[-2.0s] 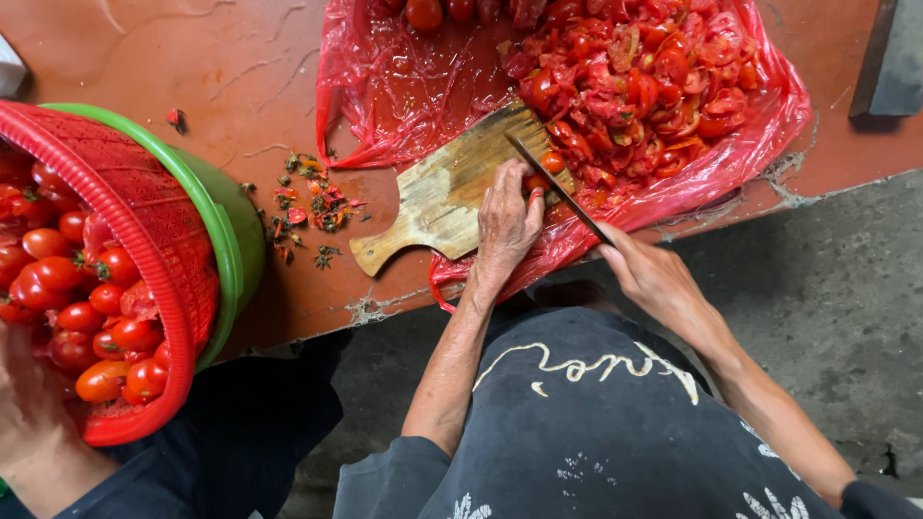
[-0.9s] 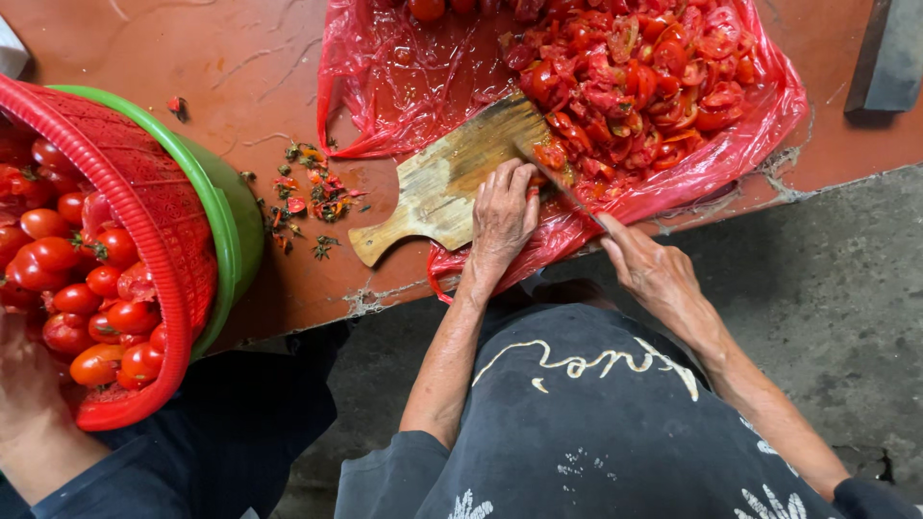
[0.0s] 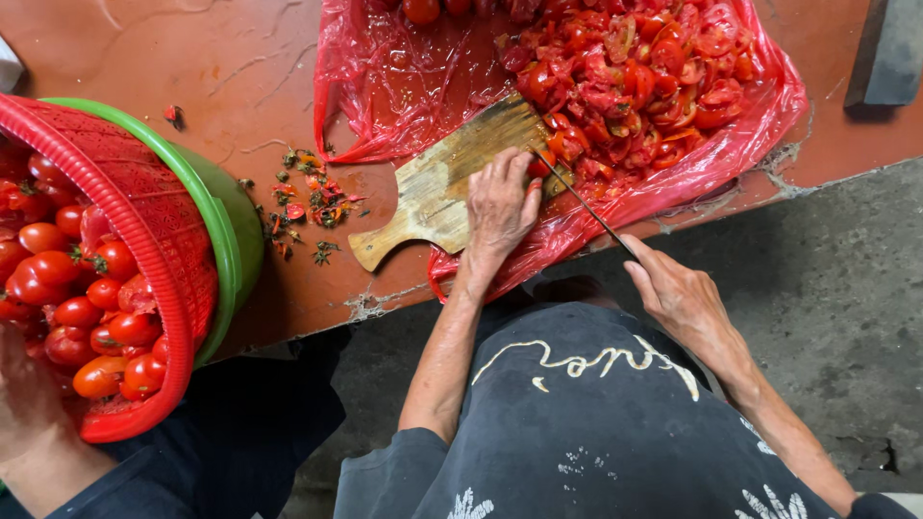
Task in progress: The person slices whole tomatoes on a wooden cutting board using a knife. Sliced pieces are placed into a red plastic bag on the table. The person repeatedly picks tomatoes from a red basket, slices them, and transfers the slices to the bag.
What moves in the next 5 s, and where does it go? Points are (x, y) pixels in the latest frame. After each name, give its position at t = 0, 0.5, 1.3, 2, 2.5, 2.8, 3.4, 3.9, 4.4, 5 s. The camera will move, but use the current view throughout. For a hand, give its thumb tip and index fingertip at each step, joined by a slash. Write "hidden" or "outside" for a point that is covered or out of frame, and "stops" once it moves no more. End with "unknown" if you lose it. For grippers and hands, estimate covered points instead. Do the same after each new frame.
kitchen knife: (584, 203) (542, 144) (556, 148) (632, 99) (576, 154) (573, 162) (589, 177) (557, 192) (595, 166) (538, 187)
soft split tomato: (524, 7) (524, 7) (524, 7) outside (511, 97) (534, 161) (528, 157) (514, 178) hidden hidden
left hand: (535, 181)/(526, 155) (535, 181)/(528, 157) (529, 162)/(525, 149) outside (501, 110)/(510, 106) (504, 190)/(509, 161) (527, 176)/(529, 158) (516, 188)/(510, 167) (519, 84)/(512, 69) (548, 2)/outside
right hand: (629, 271)/(625, 235) (592, 211)/(585, 179) (614, 205)/(610, 174) (664, 186)/(667, 153) (617, 217)/(616, 190) (614, 227)/(611, 195) (633, 243)/(627, 208) (610, 253)/(604, 216) (638, 237)/(637, 201) (586, 245)/(580, 213)

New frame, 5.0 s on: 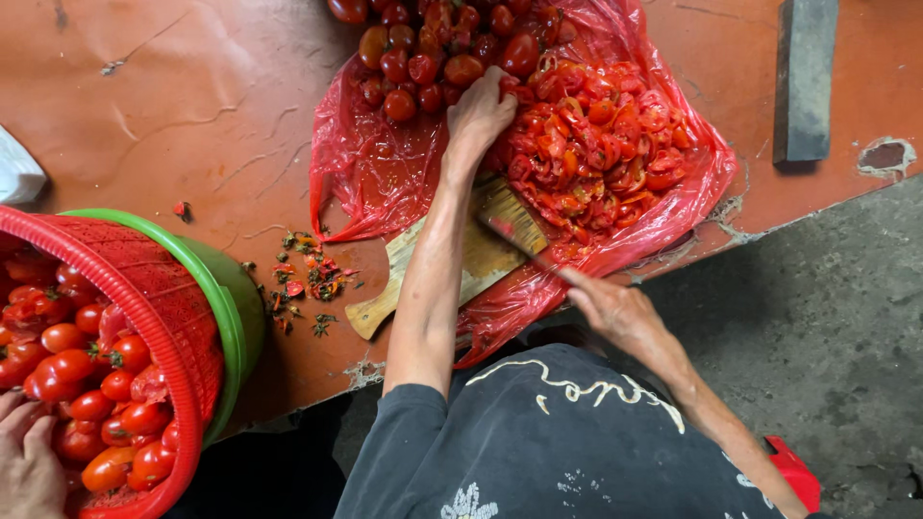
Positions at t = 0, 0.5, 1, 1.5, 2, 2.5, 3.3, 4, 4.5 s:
kitchen knife: (519, 247) (544, 210) (530, 261) (530, 226) (548, 239) (507, 209) (538, 235) (560, 257) (553, 251)
small round tomato: (511, 88) (492, 132) hidden hidden hidden hidden hidden hidden hidden
large oval red tomato: (519, 55) (519, 55) (526, 47) (484, 136) (525, 241) (520, 241) stops
left hand: (511, 90)/(507, 79) (497, 128)/(489, 113) (536, 50)/(527, 16) (486, 137)/(475, 114) (528, 251)/(515, 225) (525, 247)/(514, 224) (524, 250)/(514, 227) (522, 248)/(509, 224) (524, 246)/(515, 231)
right hand: (569, 297)/(560, 268) (587, 266)/(583, 241) (578, 319)/(571, 288) (577, 291)/(575, 265) (598, 303)/(592, 271) (558, 264)/(552, 232) (586, 290)/(575, 257) (619, 317)/(607, 283) (606, 301)/(596, 268)

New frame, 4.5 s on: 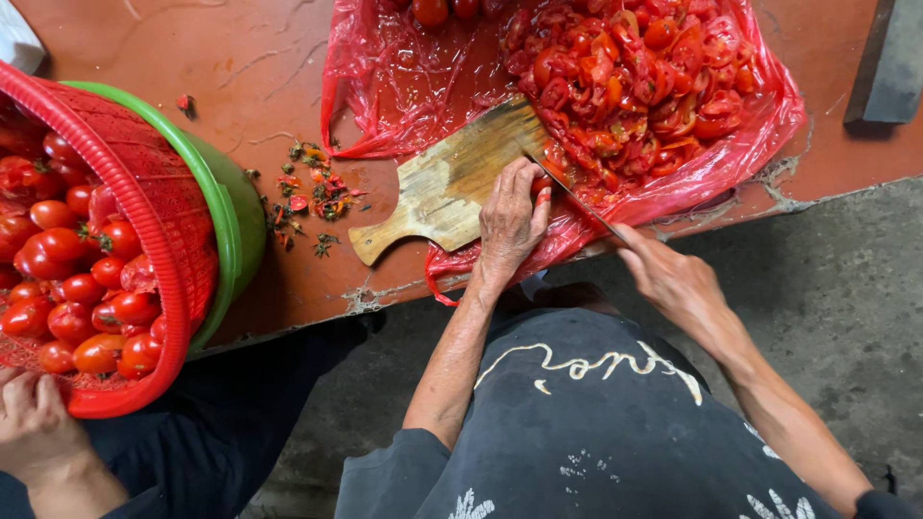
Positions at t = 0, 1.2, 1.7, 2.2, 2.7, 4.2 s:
kitchen knife: (574, 199) (589, 189) (568, 193) (582, 202) (571, 196) (630, 108)
left hand: (544, 190)/(538, 170) (550, 188)/(546, 164) (541, 196)/(533, 164) (546, 187)/(531, 160) (542, 189)/(530, 164) outside
right hand: (622, 259)/(618, 223) (635, 251)/(630, 218) (615, 259)/(608, 224) (626, 264)/(620, 225) (620, 260)/(614, 223) (656, 198)/(650, 170)

